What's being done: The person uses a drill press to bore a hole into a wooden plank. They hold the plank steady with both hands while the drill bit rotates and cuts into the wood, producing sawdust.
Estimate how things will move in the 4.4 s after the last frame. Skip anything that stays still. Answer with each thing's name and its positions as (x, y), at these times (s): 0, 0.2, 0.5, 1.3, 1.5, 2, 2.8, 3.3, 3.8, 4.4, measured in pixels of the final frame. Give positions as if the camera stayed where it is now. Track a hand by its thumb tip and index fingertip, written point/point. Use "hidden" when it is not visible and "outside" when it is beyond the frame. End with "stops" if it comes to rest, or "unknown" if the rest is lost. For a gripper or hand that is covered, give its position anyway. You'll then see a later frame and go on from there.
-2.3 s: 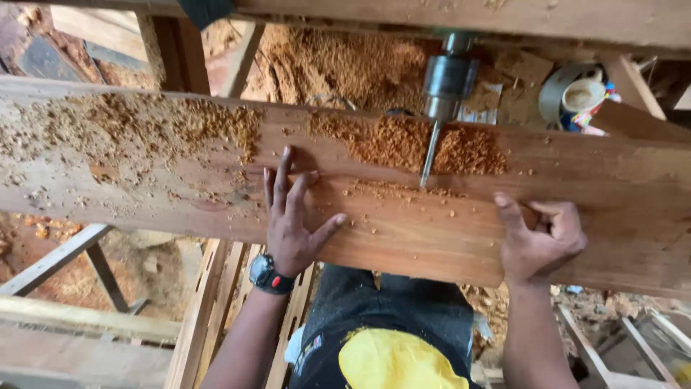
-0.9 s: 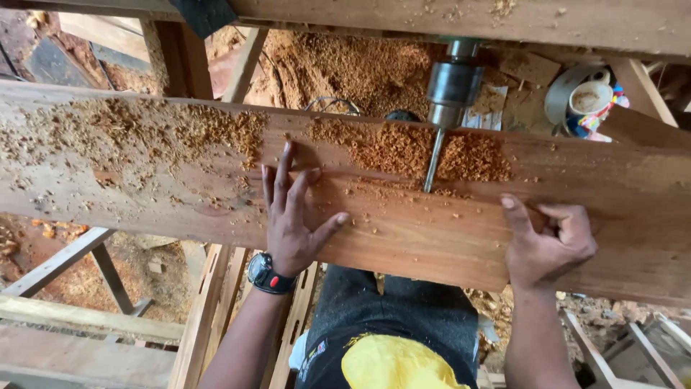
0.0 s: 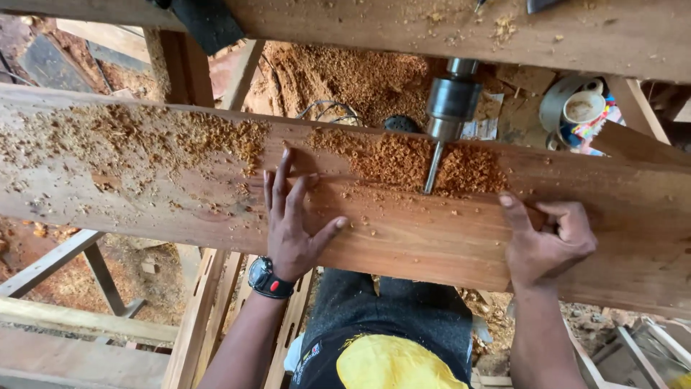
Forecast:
right hand: (507, 194)/(535, 213) (508, 198)/(538, 215) (509, 194)/(538, 213) (509, 195)/(534, 209) (501, 208)/(529, 219) (503, 197)/(529, 212) (504, 191)/(527, 211) (537, 189)/(534, 224) (542, 196)/(535, 229) (538, 190)/(533, 221)

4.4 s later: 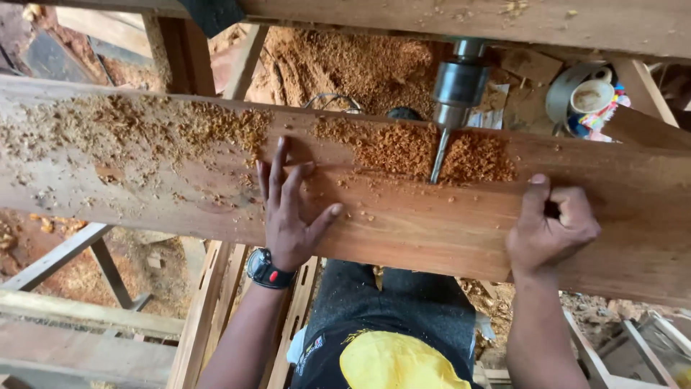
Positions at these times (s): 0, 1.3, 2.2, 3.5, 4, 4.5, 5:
short wooden plank: (423, 223) (413, 229) (416, 224) (416, 222) (407, 228) (407, 219) (407, 219)
left hand: (343, 209)/(312, 165) (338, 211)/(310, 167) (337, 207)/(303, 162) (335, 209)/(303, 166) (330, 213)/(299, 169) (328, 205)/(297, 163) (328, 203)/(299, 161)
right hand: (547, 178)/(541, 209) (537, 193)/(529, 220) (542, 178)/(535, 208) (538, 174)/(532, 202) (527, 183)/(519, 211) (532, 172)/(528, 203) (531, 173)/(525, 202)

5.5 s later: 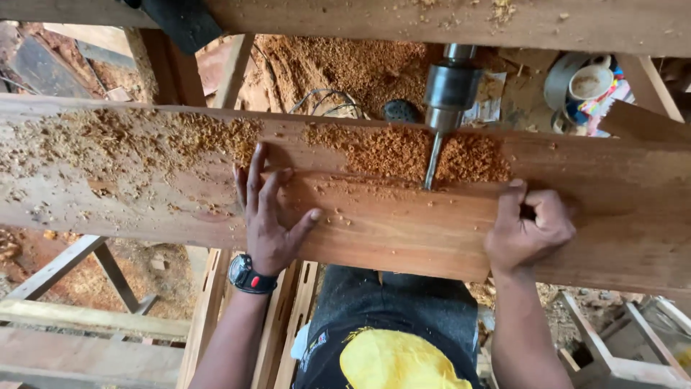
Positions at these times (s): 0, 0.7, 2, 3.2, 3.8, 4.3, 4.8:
short wooden plank: (399, 229) (400, 228) (395, 225) (391, 228) (385, 235) (386, 232) (388, 230)
right hand: (525, 183)/(518, 211) (524, 178)/(517, 208) (518, 176)/(513, 203) (515, 180)/(508, 208) (503, 192)/(495, 221) (509, 193)/(501, 220) (510, 187)/(504, 214)

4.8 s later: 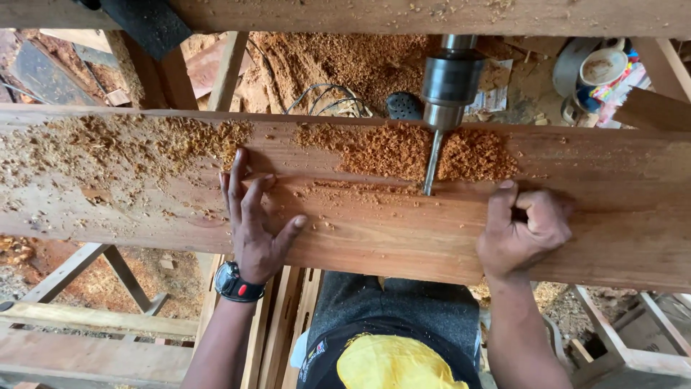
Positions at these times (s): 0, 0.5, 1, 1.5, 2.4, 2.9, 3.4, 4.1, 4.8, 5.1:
short wooden plank: (385, 232) (388, 228) (383, 232) (382, 228) (385, 227) (388, 226) (389, 226) (397, 227) (419, 226) (444, 229)
left hand: (305, 220)/(272, 179) (307, 216)/(274, 176) (305, 218)/(270, 175) (301, 213)/(266, 171) (306, 214)/(270, 168) (309, 213)/(274, 169) (313, 210)/(281, 169) (319, 208)/(288, 167) (352, 215)/(315, 170) (382, 216)/(346, 169)
right hand: (516, 183)/(509, 212) (519, 175)/(512, 203) (512, 182)/(504, 215) (512, 174)/(508, 204) (517, 172)/(510, 202) (523, 173)/(517, 203) (529, 176)/(522, 205) (448, 241)/(509, 184) (464, 282)/(488, 210) (489, 288)/(519, 213)

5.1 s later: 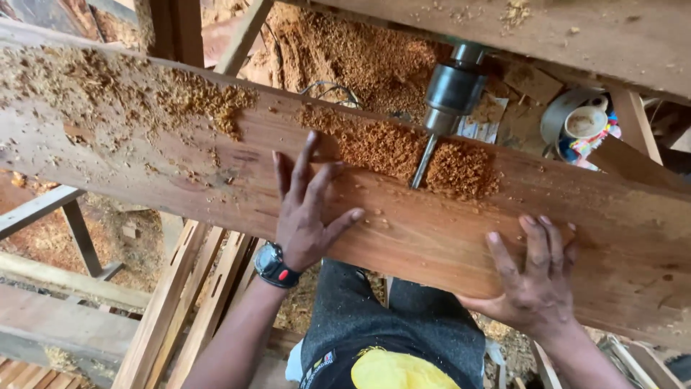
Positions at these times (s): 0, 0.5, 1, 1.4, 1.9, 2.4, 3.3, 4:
short wooden plank: (421, 237) (442, 242) (446, 243) (427, 237) (400, 231) (375, 228) (358, 222) (434, 242)
left hand: (366, 213)/(340, 161) (384, 216)/(361, 166) (390, 219)/(367, 169) (371, 215)/(345, 164) (343, 209)/(314, 158) (318, 202)/(294, 157) (297, 192)/(269, 148) (381, 215)/(359, 164)
right hand: (451, 302)/(491, 234) (466, 301)/(511, 241) (470, 303)/(518, 247) (455, 299)/(501, 240) (426, 293)/(472, 232) (403, 288)/(444, 225) (387, 283)/(424, 218) (459, 301)/(508, 242)

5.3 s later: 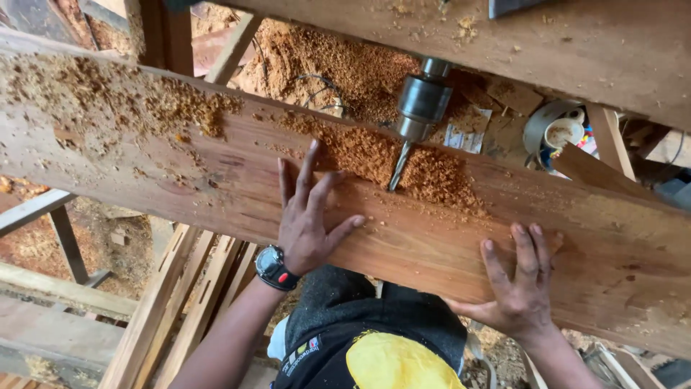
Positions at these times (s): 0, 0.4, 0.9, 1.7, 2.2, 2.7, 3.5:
short wooden plank: (417, 244) (354, 229) (332, 222) (373, 230) (328, 220) (420, 239) (333, 218)
left hand: (367, 218)/(343, 171) (302, 200)/(280, 157) (275, 186)/(253, 145) (321, 204)/(296, 157) (274, 189)/(251, 143) (369, 214)/(348, 166) (278, 184)/(256, 138)
right hand: (440, 301)/(486, 245) (383, 287)/(421, 225) (361, 277)/(395, 218) (395, 289)/(440, 228) (357, 277)/(394, 215) (442, 297)/(490, 239) (360, 274)/(398, 215)

